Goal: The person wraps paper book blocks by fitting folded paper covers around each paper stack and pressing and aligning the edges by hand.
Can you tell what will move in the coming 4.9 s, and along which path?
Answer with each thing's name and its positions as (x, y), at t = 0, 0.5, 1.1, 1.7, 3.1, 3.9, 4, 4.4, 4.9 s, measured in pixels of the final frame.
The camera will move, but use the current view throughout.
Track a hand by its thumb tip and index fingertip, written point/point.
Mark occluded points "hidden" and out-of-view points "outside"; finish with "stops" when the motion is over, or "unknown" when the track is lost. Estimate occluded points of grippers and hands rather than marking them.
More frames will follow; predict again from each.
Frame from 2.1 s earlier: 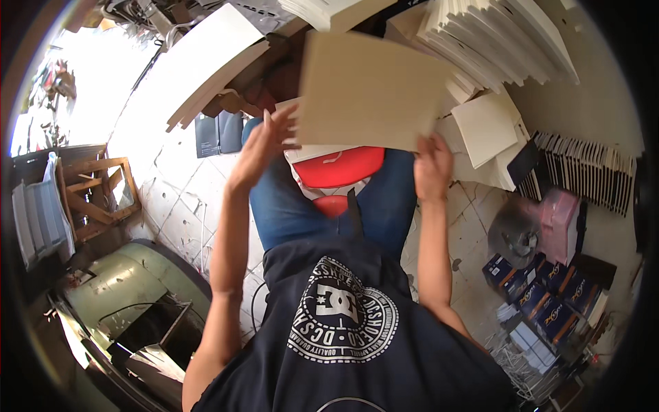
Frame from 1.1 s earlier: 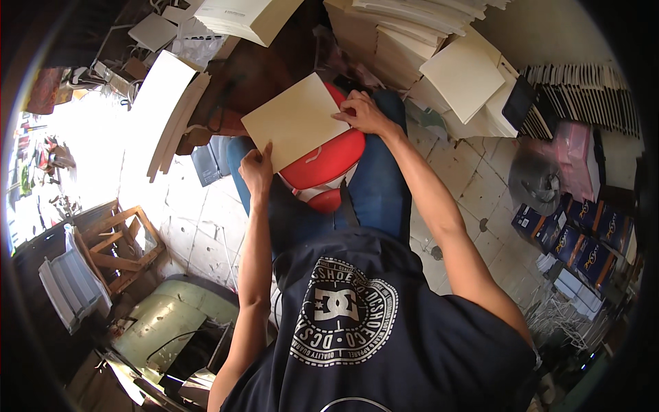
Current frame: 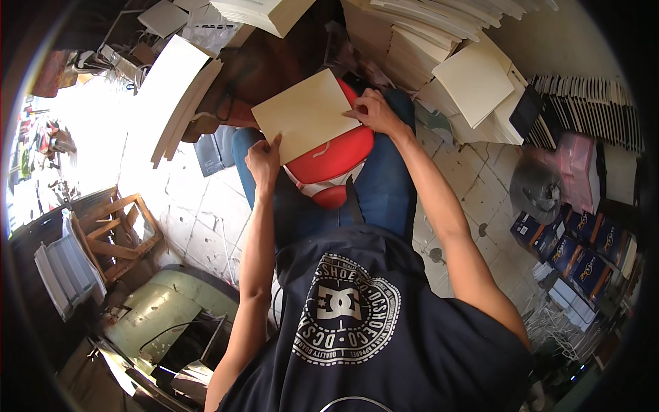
cream folded paper cover: (307, 115) (305, 115) (305, 115) (306, 115) (298, 123) (124, 144) (97, 102) (160, 94) (160, 94)
cream paper book block: hidden hidden hidden hidden (300, 130) (125, 159) (106, 122) (175, 105) (175, 105)
left hand: (279, 135)/(270, 153) (281, 134)/(271, 152) (287, 165)/(276, 158) (302, 181)/(286, 160) (263, 160)/(258, 148) (108, 226)/(88, 225) (94, 196)/(77, 194) (158, 160)/(139, 152) (262, 135)/(275, 136)
right hand: (346, 116)/(355, 111) (346, 128)/(357, 112) (348, 125)/(360, 113) (322, 158)/(317, 126) (348, 131)/(347, 118) (186, 91)/(170, 72) (152, 61)/(137, 47) (214, 93)/(218, 79) (269, 144)/(273, 134)

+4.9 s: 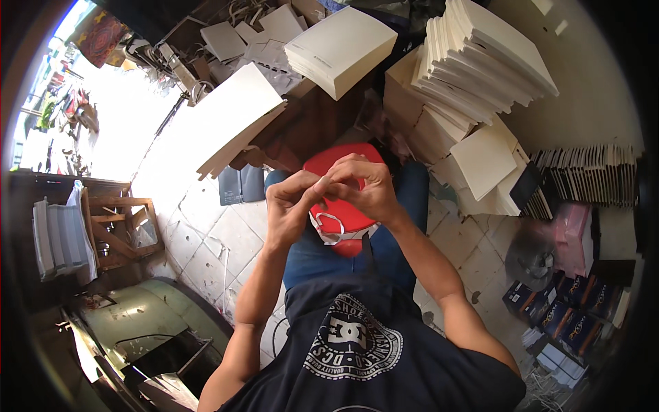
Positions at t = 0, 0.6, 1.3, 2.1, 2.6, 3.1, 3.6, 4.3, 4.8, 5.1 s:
thick stack of book blocks: (341, 50) (343, 51) (353, 108) (350, 168) stops
cream folded paper cover: (483, 161) (483, 161) (483, 161) (483, 161) (483, 161) (483, 161) (483, 161) (495, 158) (511, 167) (433, 189)
cream paper book block with small print: (341, 42) (342, 45) (353, 101) (350, 166) stops
left hand: (323, 181)/(331, 185) (272, 232)/(285, 241) (298, 164)/(325, 163) (351, 184)/(346, 187) (338, 240)/(334, 236) (173, 50)/(162, 53) (123, 35)/(118, 34) (355, 209)/(358, 203) (376, 214)/(377, 198) (361, 186)/(364, 189)
right hand: (327, 190)/(330, 183) (364, 48)/(358, 62) (389, 120)/(370, 115) (349, 157)/(353, 144) (362, 166)/(365, 148) (429, 198)/(429, 190) (460, 168)/(484, 148) (458, 165)/(473, 155) (474, 176)/(476, 171) (415, 210)/(441, 183)

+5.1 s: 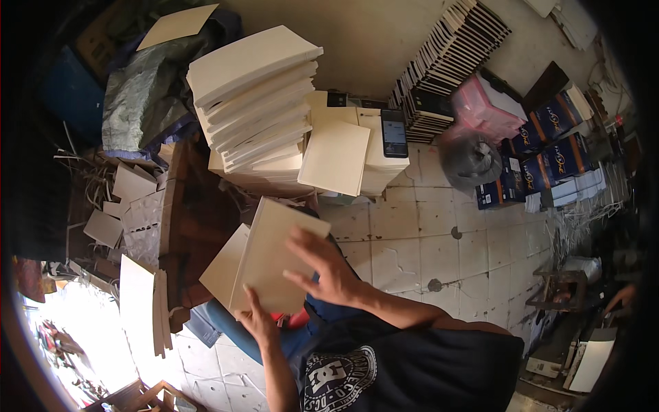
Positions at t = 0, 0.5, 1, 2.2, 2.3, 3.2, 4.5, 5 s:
cream folded paper cover: (278, 257) (249, 330) (292, 343) (284, 248) (285, 258) (221, 291) (227, 284) (227, 285)
left hand: (247, 287)/(254, 283) (235, 320)/(218, 310) (263, 314)/(257, 308) (98, 247)/(85, 244) (173, 287)/(171, 287) (251, 315)/(247, 314) (246, 312)/(255, 312) (245, 312)/(255, 313)
right hand: (291, 274)/(288, 239) (259, 302)/(254, 298) (265, 306)/(272, 309) (356, 224)/(349, 210) (354, 226)/(346, 215) (278, 248)/(277, 245) (279, 252)/(286, 248) (278, 253)/(287, 248)

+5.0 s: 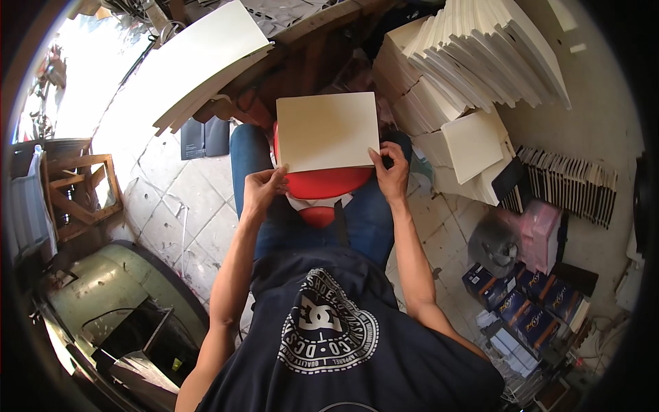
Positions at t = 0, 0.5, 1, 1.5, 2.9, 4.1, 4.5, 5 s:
cream folded paper cover: (327, 131) (327, 132) (326, 99) hidden hidden hidden hidden hidden
cream paper book block with small print: hidden hidden (319, 95) (316, 122) (320, 119) (320, 119) hidden hidden
cream folded paper cover: (473, 145) (473, 145) (473, 145) (471, 142) (341, 204) (410, 145) (340, 115) (327, 117)
left hand: (285, 166)/(287, 174) (283, 168)/(285, 174) (276, 148)/(270, 137) (284, 137)/(269, 136) (348, 178)/(362, 160) (277, 50)/(283, 51) (302, 131)/(293, 146) (285, 128)/(272, 145)
right hand: (372, 152)/(379, 156) (325, 191)/(343, 154) (343, 136)/(347, 124) (435, 154)/(460, 141) (371, 180)/(361, 175) (444, 189)/(442, 182) (387, 132)/(396, 136) (367, 129)/(372, 127)

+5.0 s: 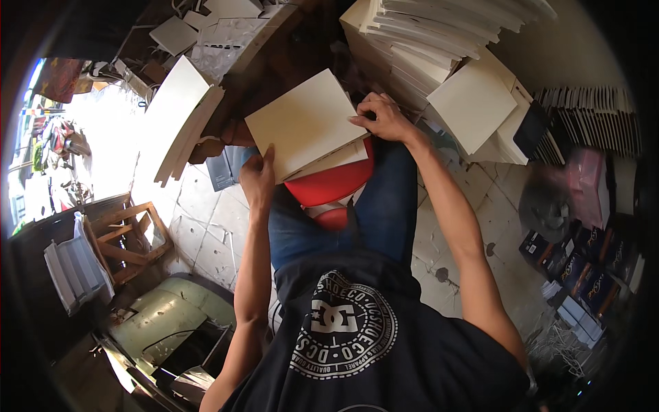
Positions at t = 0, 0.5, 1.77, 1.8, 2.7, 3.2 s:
cream folded paper cover: (306, 124) (308, 127) (302, 129) (302, 129) (293, 133) (300, 130)
left hand: (271, 147)/(269, 165) (274, 152)/(270, 173) (280, 151)/(273, 167) (280, 151)/(273, 167) (326, 155)/(278, 132) (328, 178)/(297, 149)
right hand: (352, 121)/(360, 117) (353, 125)/(363, 121) (358, 132)/(373, 135) (358, 132)/(373, 135) (359, 130)/(374, 133) (366, 122)/(375, 136)

